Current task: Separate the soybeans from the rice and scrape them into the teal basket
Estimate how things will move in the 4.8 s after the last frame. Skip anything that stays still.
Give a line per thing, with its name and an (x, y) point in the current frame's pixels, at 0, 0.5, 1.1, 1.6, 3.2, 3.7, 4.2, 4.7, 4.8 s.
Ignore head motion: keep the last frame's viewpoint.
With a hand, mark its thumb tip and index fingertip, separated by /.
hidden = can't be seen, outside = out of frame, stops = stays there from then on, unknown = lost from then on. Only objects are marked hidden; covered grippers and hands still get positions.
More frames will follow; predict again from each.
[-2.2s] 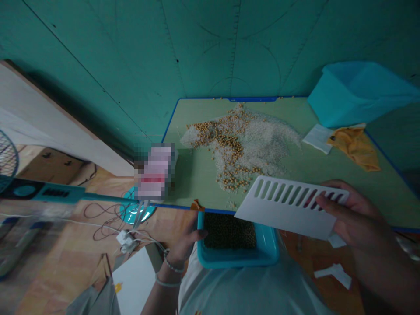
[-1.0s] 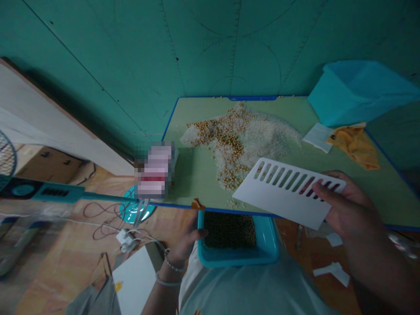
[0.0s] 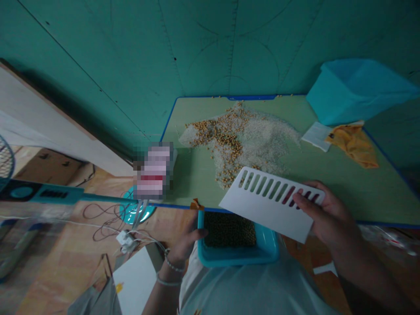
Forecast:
white slotted plastic scraper: (273, 202) (321, 179) (301, 181) (288, 185) (278, 171) (259, 159) (256, 166) (253, 172) (253, 176)
right hand: (292, 192)/(299, 189) (337, 177)/(351, 174) (320, 175)/(332, 174) (309, 179)/(317, 176) (296, 163)/(308, 163) (276, 148)/(286, 147) (272, 153)/(281, 152) (269, 160)/(277, 157) (269, 162)/(277, 158)

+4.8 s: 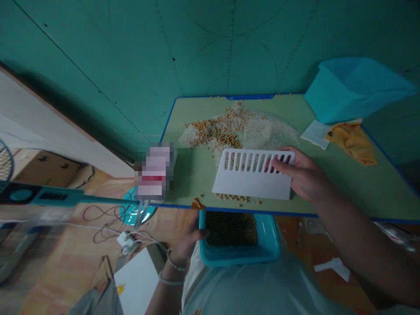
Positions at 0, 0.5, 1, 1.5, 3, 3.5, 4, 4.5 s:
white slotted plastic scraper: (253, 174) (254, 179) (253, 182) (251, 185) (221, 169) (227, 175) (233, 178) (236, 181)
small teal basket with beans: (240, 238) (239, 237) (240, 238) (240, 238) (226, 234) (230, 234) (239, 235) (239, 235)
left hand: (206, 233)/(211, 208) (207, 232)/(212, 207) (207, 232)/(213, 209) (207, 232)/(213, 210) (194, 235)/(199, 209) (197, 233)/(202, 208) (206, 231)/(212, 207) (206, 232)/(212, 208)
right hand: (269, 160)/(277, 157) (270, 165)/(278, 161) (267, 168)/(276, 165) (264, 173)/(271, 168) (225, 156)/(233, 150) (233, 160)/(239, 154) (238, 166)/(245, 158) (241, 167)/(248, 162)

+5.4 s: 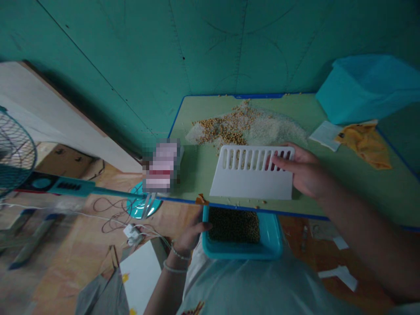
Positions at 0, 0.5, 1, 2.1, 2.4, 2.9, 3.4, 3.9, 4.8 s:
white slotted plastic scraper: (253, 172) (331, 194) (308, 202) (299, 190) (321, 173) (298, 171) (279, 164) (275, 175) (267, 186)
right hand: (269, 159)/(276, 155) (357, 183)/(360, 179) (332, 189)/(333, 185) (314, 185)/(324, 187) (331, 170)/(351, 170) (312, 165)/(329, 161) (296, 158)/(305, 155) (295, 166)/(299, 165) (284, 176)/(289, 175)

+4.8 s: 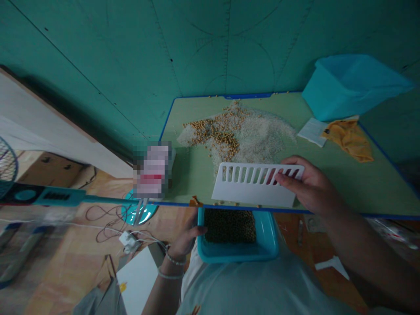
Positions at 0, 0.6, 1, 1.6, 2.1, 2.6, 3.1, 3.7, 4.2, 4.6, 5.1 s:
white slotted plastic scraper: (257, 185) (256, 191) (298, 168) (269, 178) (260, 181) (256, 183) (253, 184) (253, 184) (255, 191) (332, 174) (335, 178)
right hand: (273, 174)/(278, 173) (272, 180)/(277, 179) (317, 159)/(332, 156) (285, 166)/(296, 164) (274, 166)/(283, 164) (269, 169)/(278, 165) (266, 171)/(275, 167) (264, 170)/(274, 167) (267, 176)/(275, 173) (343, 159)/(360, 161) (347, 159)/(366, 164)

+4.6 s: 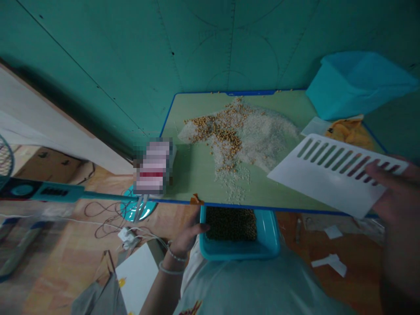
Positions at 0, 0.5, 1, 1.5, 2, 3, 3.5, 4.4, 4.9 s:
white slotted plastic scraper: (336, 173) (339, 178) (315, 173) (292, 169) (290, 164) (313, 190) (329, 156) (309, 159) (294, 162)

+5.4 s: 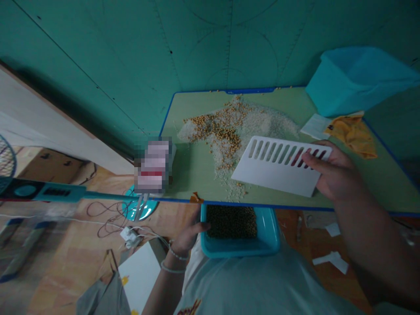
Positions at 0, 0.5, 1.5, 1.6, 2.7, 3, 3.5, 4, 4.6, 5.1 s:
white slotted plastic scraper: (281, 165) (276, 176) (286, 180) (291, 181) (295, 190) (282, 187) (287, 177) (287, 183) (269, 182) (284, 159)
right hand: (300, 156)/(310, 151) (294, 163)/(303, 159) (307, 168)/(313, 164) (312, 168)/(318, 165) (316, 178)/(321, 174) (301, 176)/(308, 171) (307, 168)/(317, 165) (308, 173)/(316, 167) (284, 170)/(293, 165) (302, 151)/(316, 147)

